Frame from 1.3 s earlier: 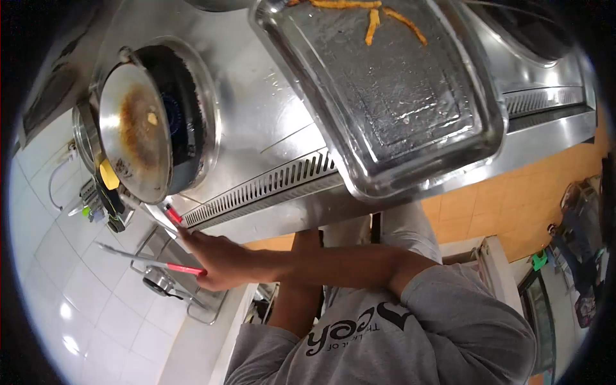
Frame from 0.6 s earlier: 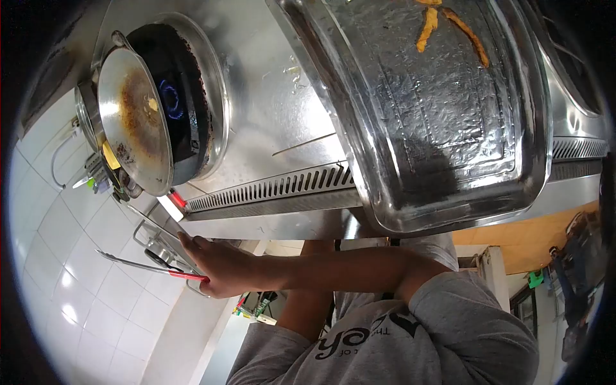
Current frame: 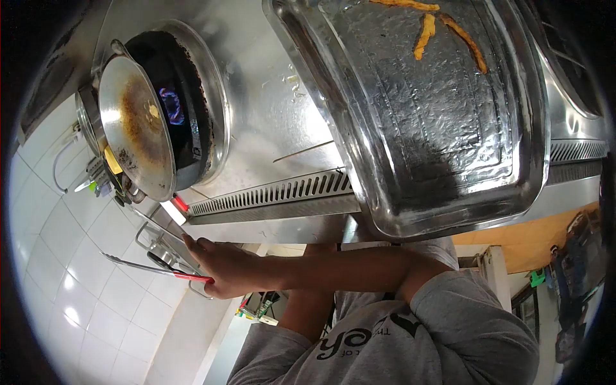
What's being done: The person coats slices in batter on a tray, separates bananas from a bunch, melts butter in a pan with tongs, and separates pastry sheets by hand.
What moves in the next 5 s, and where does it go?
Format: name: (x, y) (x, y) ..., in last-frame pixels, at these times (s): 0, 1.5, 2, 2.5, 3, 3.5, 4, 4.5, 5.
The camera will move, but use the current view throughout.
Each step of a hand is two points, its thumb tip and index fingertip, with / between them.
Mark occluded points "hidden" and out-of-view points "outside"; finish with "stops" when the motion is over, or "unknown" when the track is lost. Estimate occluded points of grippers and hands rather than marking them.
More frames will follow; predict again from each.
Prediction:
metal tongs with red handles: (164, 269) (156, 211) (143, 191) (139, 202) (140, 187) (215, 215) (275, 209) (261, 289) hidden
small lump of butter: (153, 111) (153, 111) (147, 114) (144, 124) (149, 114) (150, 117) (150, 117) (150, 117) hidden
left hand: (309, 252)/(316, 246) (277, 256)/(286, 246) (248, 236)/(256, 229) (239, 230)/(246, 224) (232, 238)/(237, 235) (259, 246)/(266, 240) (278, 263)/(283, 256) (326, 294)/(328, 287) (365, 315)/(364, 308)
right hand: (210, 285)/(189, 234) (197, 247)/(177, 192) (168, 225)/(159, 181) (163, 229)/(161, 201) (168, 214)/(156, 163) (264, 253)/(247, 220) (317, 246)/(311, 225) (309, 293)/(288, 284) (289, 348)/(287, 346)

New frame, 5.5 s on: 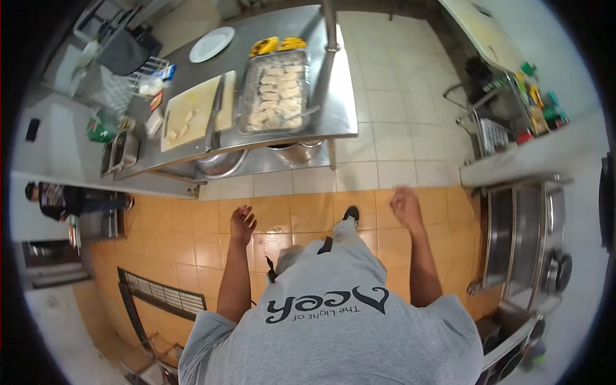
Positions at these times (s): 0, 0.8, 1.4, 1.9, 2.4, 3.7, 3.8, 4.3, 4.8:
left hand: (240, 209)/(246, 207) (173, 131)/(180, 124) (173, 93)/(176, 91) (184, 94)/(187, 89) (166, 117)/(162, 111) (364, 146)/(371, 152) (405, 164)/(405, 167) (441, 153)/(440, 156) (402, 109)/(403, 111)
right hand: (392, 202)/(393, 200) (331, 102)/(337, 97) (376, 130)/(383, 132) (336, 231)/(338, 232) (355, 199)/(358, 199) (404, 249)/(404, 249) (415, 261)/(414, 261) (431, 245)/(428, 245) (475, 192)/(473, 193)

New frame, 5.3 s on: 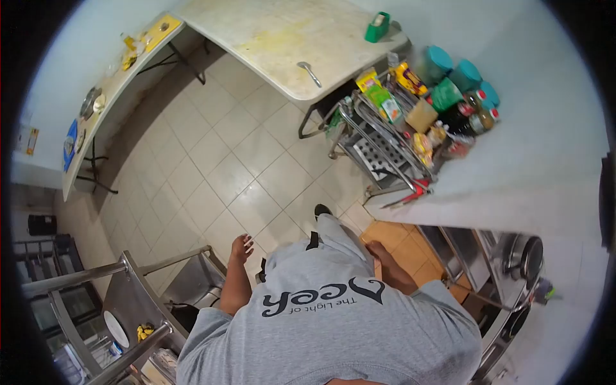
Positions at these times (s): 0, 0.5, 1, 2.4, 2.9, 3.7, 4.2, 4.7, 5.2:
long clear plastic packet of white flour: hidden hidden (147, 39) (147, 39) (147, 39) (146, 32) (128, 31) (126, 33) (125, 36)
left hand: (243, 235)/(246, 234) (215, 235)/(218, 235) (145, 159)/(148, 159) (117, 77)/(122, 77) (120, 72)/(124, 71) (121, 57)/(124, 56) (124, 33)/(124, 34) stops
right hand: (363, 246)/(364, 249) (299, 152)/(300, 153) (242, 118)/(242, 118) (191, 77)/(194, 78) (158, 40)/(160, 38) (144, 31)/(149, 30) (130, 28)/(131, 29) (127, 29)/(127, 32) (126, 33)/(127, 33)

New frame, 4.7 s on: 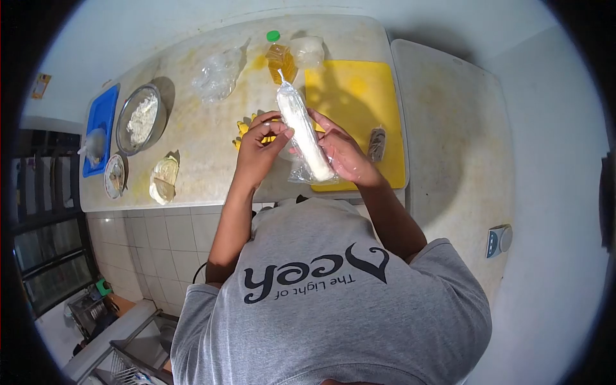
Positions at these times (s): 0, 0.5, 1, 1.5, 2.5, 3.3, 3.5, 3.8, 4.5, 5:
long clear plastic packet of white flour: (303, 132) (296, 144) (328, 143) (322, 165) (306, 199) (301, 198) (300, 201) (302, 205) (295, 212) (290, 202)
left hand: (289, 133)/(289, 129) (286, 143)/(285, 141) (299, 158)/(292, 167) (304, 176)/(301, 175) (298, 195)/(300, 192) (291, 185)/(294, 182) (295, 187)/(297, 188) (292, 182)/(294, 190) (261, 179)/(278, 169) (242, 161)/(269, 157)
right hand: (318, 138)/(305, 113) (306, 151)/(303, 121) (334, 151)/(340, 120) (337, 162)/(352, 137) (312, 196)/(313, 193) (311, 192)/(310, 196) (312, 188)/(310, 192) (318, 188)/(316, 187) (316, 212)/(335, 212) (321, 206)/(344, 208)

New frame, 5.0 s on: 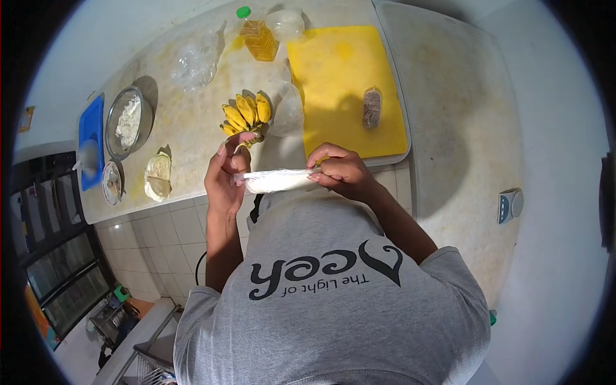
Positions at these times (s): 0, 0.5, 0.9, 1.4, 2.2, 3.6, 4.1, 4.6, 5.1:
long clear plastic packet of white flour: (278, 180) (244, 165) (246, 150) (291, 115) (303, 93) (342, 104) (348, 120) (357, 131) (347, 132)
left hand: (218, 144)/(249, 135) (177, 127)/(212, 120) (147, 133)/(165, 126) (268, 128)/(269, 119) (305, 107)/(297, 102) (319, 121)/(317, 112) (331, 151)/(346, 140) (311, 140)/(312, 129) (298, 95)/(295, 92)
right hand: (312, 180)/(338, 180) (281, 167)/(309, 169) (291, 137)/(288, 147) (346, 111)/(347, 114) (328, 139)/(329, 139) (327, 117)/(327, 104) (329, 129)/(348, 106) (342, 135)/(353, 121) (335, 149)/(345, 134)

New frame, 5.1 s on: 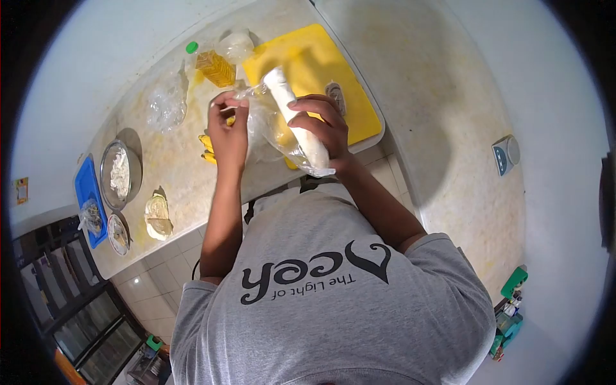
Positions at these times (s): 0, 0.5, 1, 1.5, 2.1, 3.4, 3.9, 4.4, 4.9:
long clear plastic packet of white flour: (296, 120) (289, 134) (268, 150) (261, 153) (258, 146) (263, 140) (254, 153) (194, 186) (181, 194)
left hand: (247, 103)/(245, 102) (273, 147)/(269, 138) (257, 141)/(248, 123) (251, 161)/(250, 145) (252, 150)/(252, 146) (240, 127)/(248, 124) (231, 150)/(233, 148) (193, 193)/(191, 189) (179, 197)/(178, 194)
right hand: (292, 140)/(295, 123) (301, 131)/(297, 123) (265, 154)/(264, 146) (264, 155)/(261, 152) (264, 149)/(261, 144) (264, 133)/(261, 129) (261, 148)/(263, 144) (207, 198)/(210, 186) (193, 201)/(200, 196)

